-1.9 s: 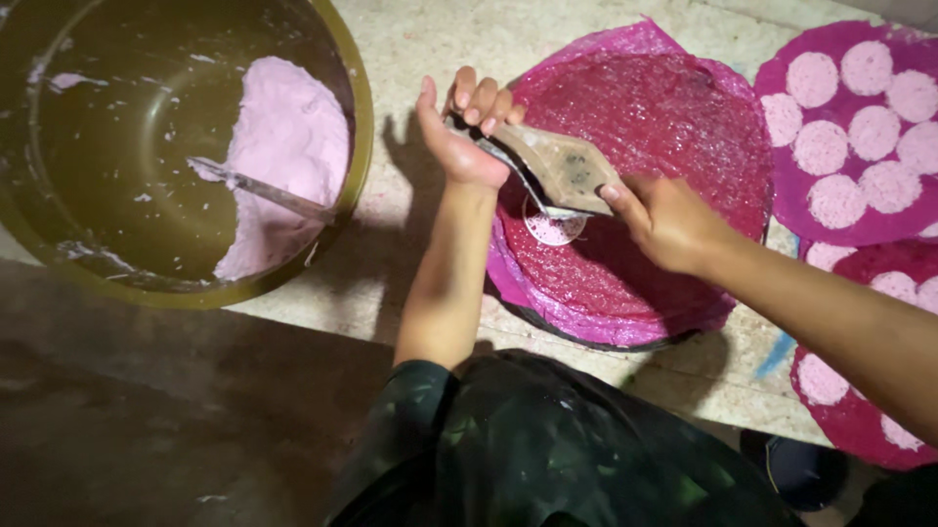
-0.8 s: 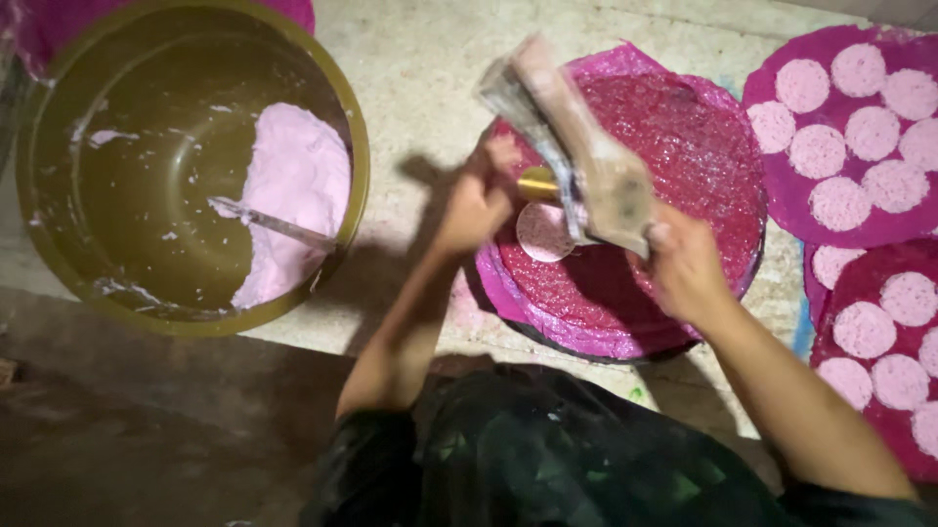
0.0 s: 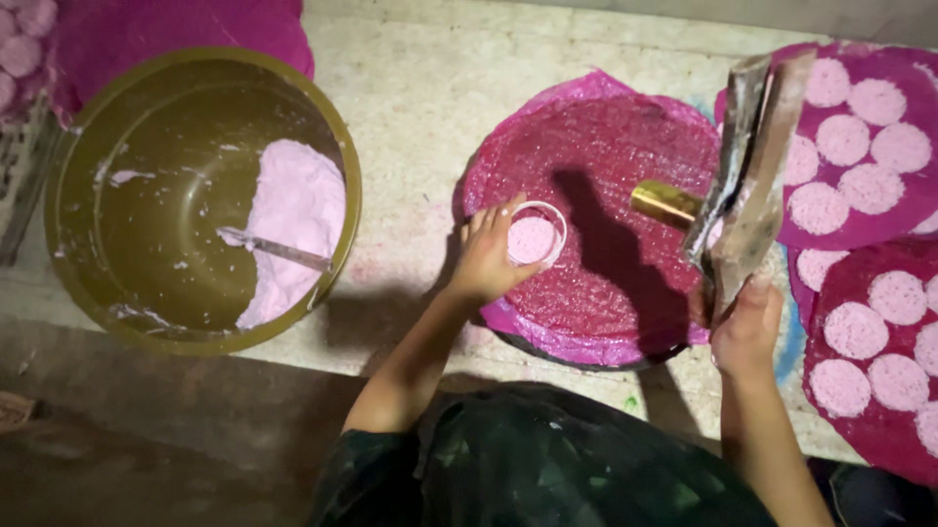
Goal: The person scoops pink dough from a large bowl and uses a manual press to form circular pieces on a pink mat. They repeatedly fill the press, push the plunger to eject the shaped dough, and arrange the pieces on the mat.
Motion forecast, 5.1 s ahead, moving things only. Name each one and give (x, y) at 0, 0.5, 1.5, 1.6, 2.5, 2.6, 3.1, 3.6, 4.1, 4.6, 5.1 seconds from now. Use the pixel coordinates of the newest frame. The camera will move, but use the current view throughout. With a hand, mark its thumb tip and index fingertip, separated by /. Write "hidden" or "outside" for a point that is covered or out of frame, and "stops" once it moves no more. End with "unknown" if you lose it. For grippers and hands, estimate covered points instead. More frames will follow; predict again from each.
metal dough press with brass barrel: (728, 212) (621, 292) (230, 362) (194, 318) (121, 285) (122, 287) (157, 247) (230, 244) (201, 244) (210, 251) (170, 254)
white ring mold: (533, 234) (557, 159) stops
wooden-handled spatula: (278, 249) (278, 249) hidden hidden hidden hidden (276, 219) (248, 216) (219, 200) (237, 229) (238, 185)
left hand: (544, 266)/(521, 191) (623, 342)/(662, 263) (211, 381)/(249, 364) (213, 342)/(241, 334) (141, 265)/(106, 255) (144, 266)/(106, 255) (182, 242)/(130, 211) (241, 242)/(219, 208) (224, 251)/(213, 214) (218, 256)/(220, 220) (204, 258)/(176, 225)
right hand: (771, 282)/(708, 277) (692, 365)/(720, 306) (305, 224)/(262, 217) (215, 194)/(140, 172) (311, 248)/(327, 248) (319, 269)/(316, 265) (291, 226)/(286, 220) (233, 254)/(214, 241) (209, 245)/(192, 236) (214, 263)/(205, 249) (237, 228)/(236, 221)

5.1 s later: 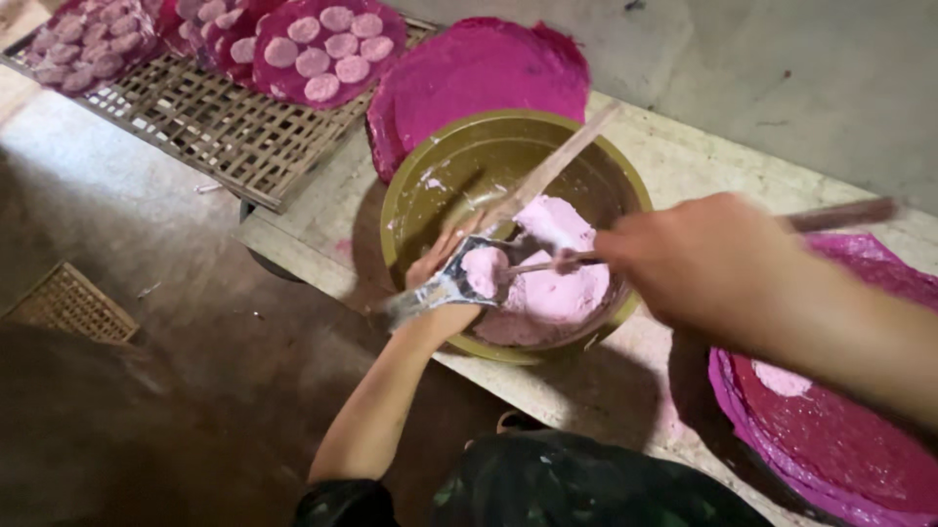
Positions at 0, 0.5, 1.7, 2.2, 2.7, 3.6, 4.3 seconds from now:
metal dough press with brass barrel: (478, 263) (464, 273) (461, 214) (535, 225) (823, 427) outside outside
wooden-handled spatula: (689, 242) (676, 230) (542, 267) (572, 317) stops
round dark pink mat on a turntable: (838, 384) (838, 384) (838, 384) (838, 384) (838, 384) (814, 374) (835, 378)
left hand: (501, 278)/(498, 242) (483, 266)/(483, 235) (484, 232)/(463, 190) (541, 263)/(551, 249) (773, 452)/(792, 427) (764, 298)/(735, 265) (767, 393)/(767, 354)
right hand: (639, 273)/(621, 265) (647, 268)/(636, 256) (553, 287)/(543, 256) (635, 279)/(609, 249) outside outside outside

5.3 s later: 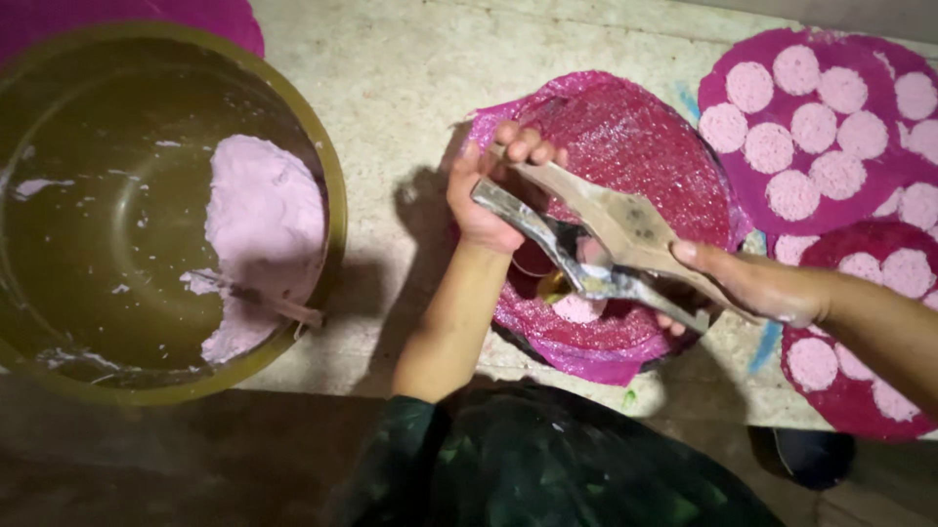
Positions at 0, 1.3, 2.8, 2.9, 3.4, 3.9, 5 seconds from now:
metal dough press with brass barrel: (604, 246) (554, 224) (746, 254) (749, 256) (741, 257) (602, 177) (548, 150)
white ring mold: (535, 252) (535, 252) (540, 245) (541, 244) (546, 178) hidden (545, 181)
left hand: (460, 147)/(503, 143) (437, 141)/(460, 149) (531, 281)/(542, 201) (532, 280)/(543, 200) (544, 194)/(542, 130) (504, 66)/(522, 77) (452, 60)/(461, 88)
right hand: (675, 252)/(645, 297) (606, 234)/(619, 281) (777, 336)/(725, 272) (782, 338)/(728, 272) (777, 326)/(709, 283) (655, 185)/(640, 238) (593, 160)/(601, 184)

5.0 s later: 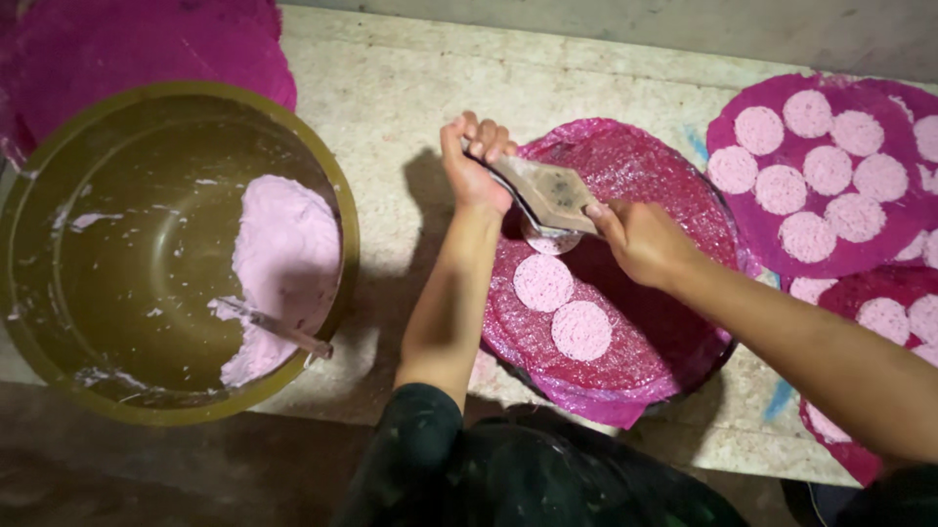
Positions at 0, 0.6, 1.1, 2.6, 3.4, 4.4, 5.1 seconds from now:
metal dough press with brass barrel: (551, 195) (583, 128) outside (98, 356) (93, 339) (161, 328) (174, 317)
wooden-handled spatula: (278, 328) (278, 328) (278, 328) (285, 340) (246, 323) (217, 318) (176, 333)
left hand: (460, 113)/(469, 137) (559, 215)/(552, 118) outside (128, 330)/(97, 322) (128, 317)/(78, 309) (213, 353)/(152, 287) (204, 328)/(176, 282)
right hand: (594, 205)/(605, 227) (644, 174)/(675, 175) outside (340, 328)/(313, 318) (283, 325)/(287, 313) (199, 341)/(153, 324) (135, 376)/(108, 352)

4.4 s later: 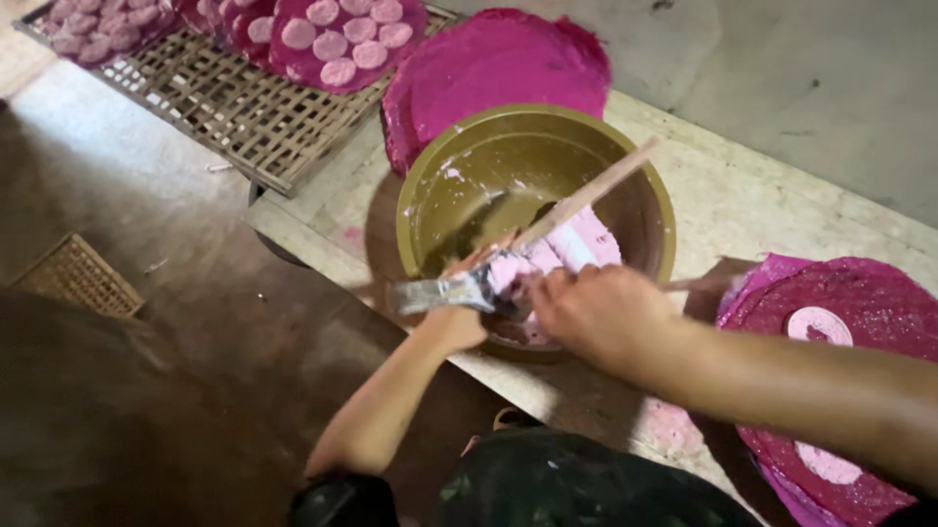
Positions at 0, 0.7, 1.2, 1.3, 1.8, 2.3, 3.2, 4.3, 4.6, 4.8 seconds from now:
metal dough press with brass barrel: (495, 278) (498, 275) (490, 272) (487, 271) (457, 222) (463, 212) (790, 462) (926, 331) (913, 334) (904, 323)
wooden-handled spatula: (630, 290) (646, 286) (677, 254) (643, 285) (531, 295) (537, 303) (563, 320) stops
left hand: (515, 317)/(515, 244) (514, 295)/(517, 249) (500, 286)/(506, 258) (492, 285)/(499, 247) (479, 239)/(446, 193) (472, 218)/(432, 169) (742, 491)/(772, 450) (842, 211)/(862, 212) (818, 214)/(843, 221) (843, 199)/(871, 209)
right hand: (581, 301)/(540, 272) (564, 304)/(538, 277) (608, 285)/(564, 264) (590, 298)/(557, 276) (550, 325)/(540, 293) (556, 323)/(547, 296) outside outside outside/(930, 425) outside/(916, 415)

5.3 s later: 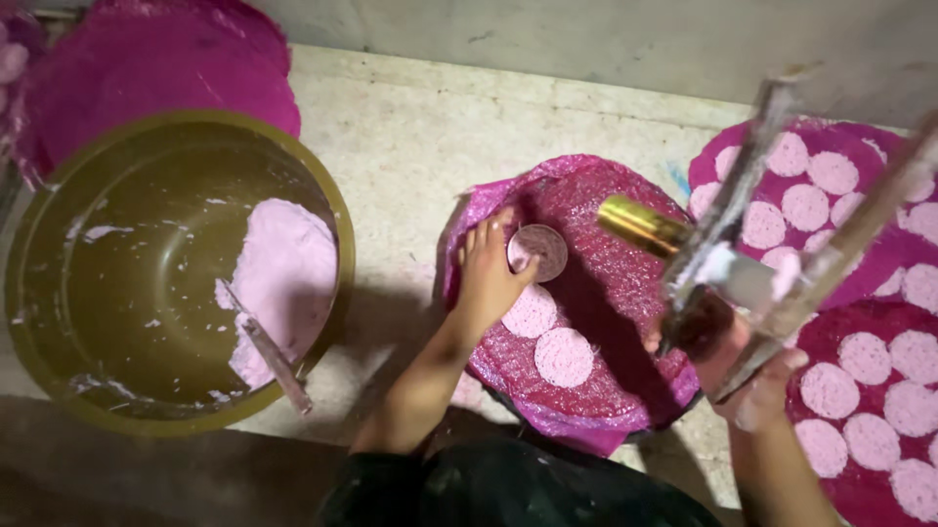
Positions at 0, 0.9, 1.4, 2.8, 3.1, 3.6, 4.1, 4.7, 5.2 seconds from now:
metal dough press with brass barrel: (721, 271) (845, 359) (891, 388) (925, 497) (879, 397) (584, 346) (546, 307) (543, 289) (560, 296)
white ring mold: (536, 253) (558, 250) (645, 337) (536, 345) (529, 330) (529, 346) stops
round dark pink mat on a turntable: (575, 296) (575, 296) (597, 301) (592, 320) stops
left hand: (536, 255)/(506, 206) (578, 283)/(533, 219) (559, 353)/(519, 312) (517, 339)/(492, 329) (508, 318)/(496, 315) (466, 271)/(535, 233) (404, 255)/(432, 256) (420, 233)/(443, 241) (434, 247)/(457, 252)
right hand: (796, 361)/(709, 269) (901, 474)/(786, 374) outside/(826, 396) outside/(871, 497) (903, 518)/(805, 412) (685, 366)/(628, 388) (600, 308)/(619, 352) (596, 301)/(605, 313) (608, 299)/(630, 332)

